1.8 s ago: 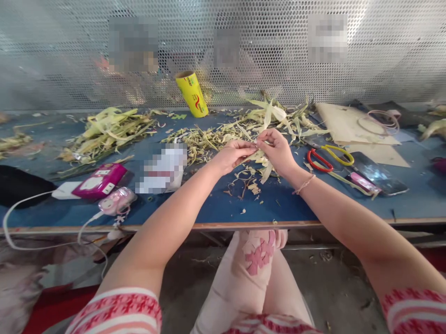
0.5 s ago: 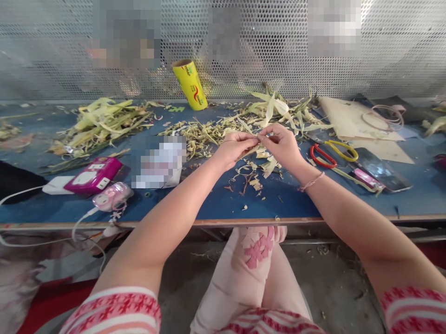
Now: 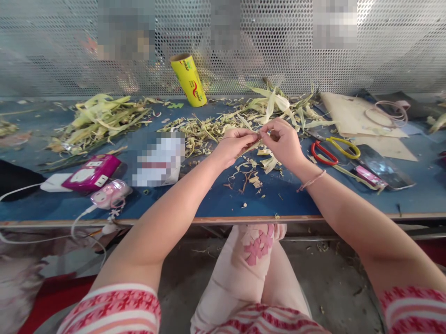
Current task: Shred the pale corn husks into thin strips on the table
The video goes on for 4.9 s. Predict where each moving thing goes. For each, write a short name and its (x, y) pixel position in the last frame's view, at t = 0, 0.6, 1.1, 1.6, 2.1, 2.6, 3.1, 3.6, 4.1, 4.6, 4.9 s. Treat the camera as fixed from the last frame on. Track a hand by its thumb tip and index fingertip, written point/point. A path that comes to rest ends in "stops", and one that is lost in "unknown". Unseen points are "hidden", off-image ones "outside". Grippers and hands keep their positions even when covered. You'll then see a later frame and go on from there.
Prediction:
pale corn husk strip: (257, 140) (257, 139) (256, 138) (263, 142) (273, 141) (271, 137) (268, 134) (271, 129) (272, 128) (272, 132) (272, 133)
thin dark wire: hidden hidden hidden (229, 137) (230, 148) (231, 144) (233, 136) stops
right hand: (259, 134)/(261, 136) (257, 132)/(260, 135) (255, 137)/(261, 132) (258, 135)/(262, 138) (264, 136)/(271, 137) (265, 133)/(269, 134) (259, 136)/(264, 130) (261, 125)/(268, 128) (264, 122)/(269, 125) (263, 124)/(269, 129) (262, 126)/(268, 128)

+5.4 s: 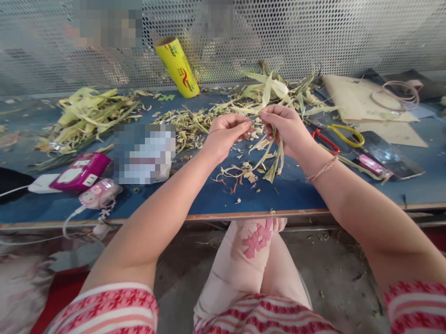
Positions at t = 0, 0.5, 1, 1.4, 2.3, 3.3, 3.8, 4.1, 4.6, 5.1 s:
thin dark wire: (227, 129) (226, 129) (225, 130) (226, 130) (225, 129) (248, 122) stops
right hand: (255, 113)/(263, 115) (256, 112)/(264, 115) (255, 112)/(263, 116) (255, 109)/(262, 115) (253, 112)/(261, 116) (255, 127)/(253, 119) (254, 129)/(252, 119) (253, 130)/(252, 119) (253, 128)/(251, 119) (248, 126)/(249, 118)

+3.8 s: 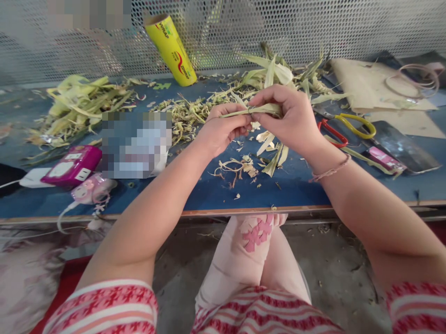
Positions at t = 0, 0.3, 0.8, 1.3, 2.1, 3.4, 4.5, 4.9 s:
right hand: (255, 119)/(252, 107) (254, 119)/(253, 106) (254, 116)/(251, 106) (248, 114)/(250, 106) (250, 112)/(250, 106) (251, 110)/(252, 103) (254, 112)/(256, 102) (256, 110)/(255, 104)

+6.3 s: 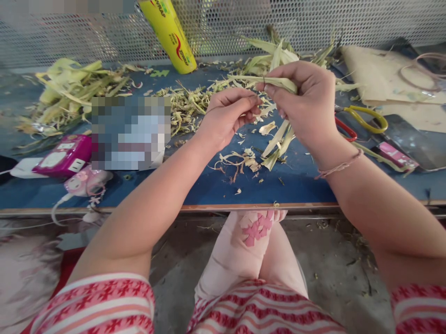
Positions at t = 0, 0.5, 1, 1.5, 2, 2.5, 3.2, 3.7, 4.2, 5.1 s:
pale corn husk strip: (282, 83) (281, 83) (282, 79) (276, 96) (274, 97) (275, 97) (274, 93) stops
thin dark wire: (261, 94) (260, 94) (232, 84) (228, 129) (228, 120) (229, 120) (234, 96) (229, 104) (228, 104) (227, 108)
left hand: (258, 95)/(254, 102) (256, 100)/(254, 102) (230, 68)/(233, 79) (269, 103)/(251, 108) (261, 101)/(258, 107) (259, 109)/(256, 115) (243, 94)/(250, 89) (264, 95)/(262, 96) (259, 94)/(255, 94) (260, 97)/(256, 95)
right hand: (265, 88)/(263, 82) (260, 88)/(266, 81) (268, 90)/(267, 86) (263, 97)/(267, 103) (254, 95)/(265, 111) (259, 94)/(267, 104) (263, 98)/(262, 100) (259, 97)/(273, 104) (259, 95)/(270, 102) (254, 98)/(266, 95)

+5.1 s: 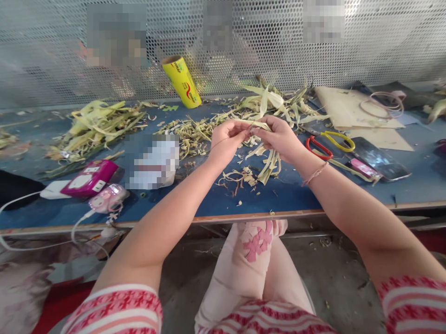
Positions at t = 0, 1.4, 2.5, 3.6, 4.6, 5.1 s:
pale corn husk strip: (264, 126) (263, 130) (263, 131) (264, 128) (265, 128) (274, 141)
thin dark wire: (229, 137) (230, 136) (231, 136) (231, 136) (228, 145) (227, 152)
right hand: (248, 130)/(257, 128) (246, 133)/(261, 138) (247, 138)/(257, 137) (248, 134)/(264, 137) (249, 133)/(264, 133) (253, 133)/(263, 132)

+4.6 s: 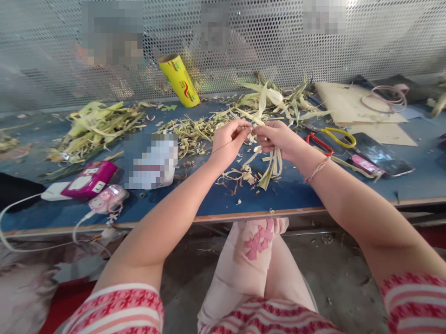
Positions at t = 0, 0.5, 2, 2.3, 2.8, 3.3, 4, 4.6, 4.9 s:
pale corn husk strip: (263, 125) (273, 139) (263, 122) (263, 123) (264, 124) (264, 123) (263, 124) (261, 127) (260, 128)
thin dark wire: (226, 144) (225, 150) (248, 127) (248, 127) (250, 128) (249, 129) hidden hidden hidden
left hand: (252, 129)/(250, 128) (249, 131)/(251, 132) (247, 125)/(249, 129) (248, 126)/(248, 130) (249, 129)/(252, 132) (251, 131)/(253, 134) (246, 127)/(253, 132) (253, 122)/(251, 137) (250, 124)/(252, 136)
right hand: (247, 131)/(262, 131) (251, 130)/(261, 130) (247, 124)/(258, 128) (245, 126)/(258, 126) (246, 129)/(258, 125) (246, 127)/(257, 126) (248, 131)/(255, 129) (245, 135)/(254, 132) (244, 134)/(252, 134)

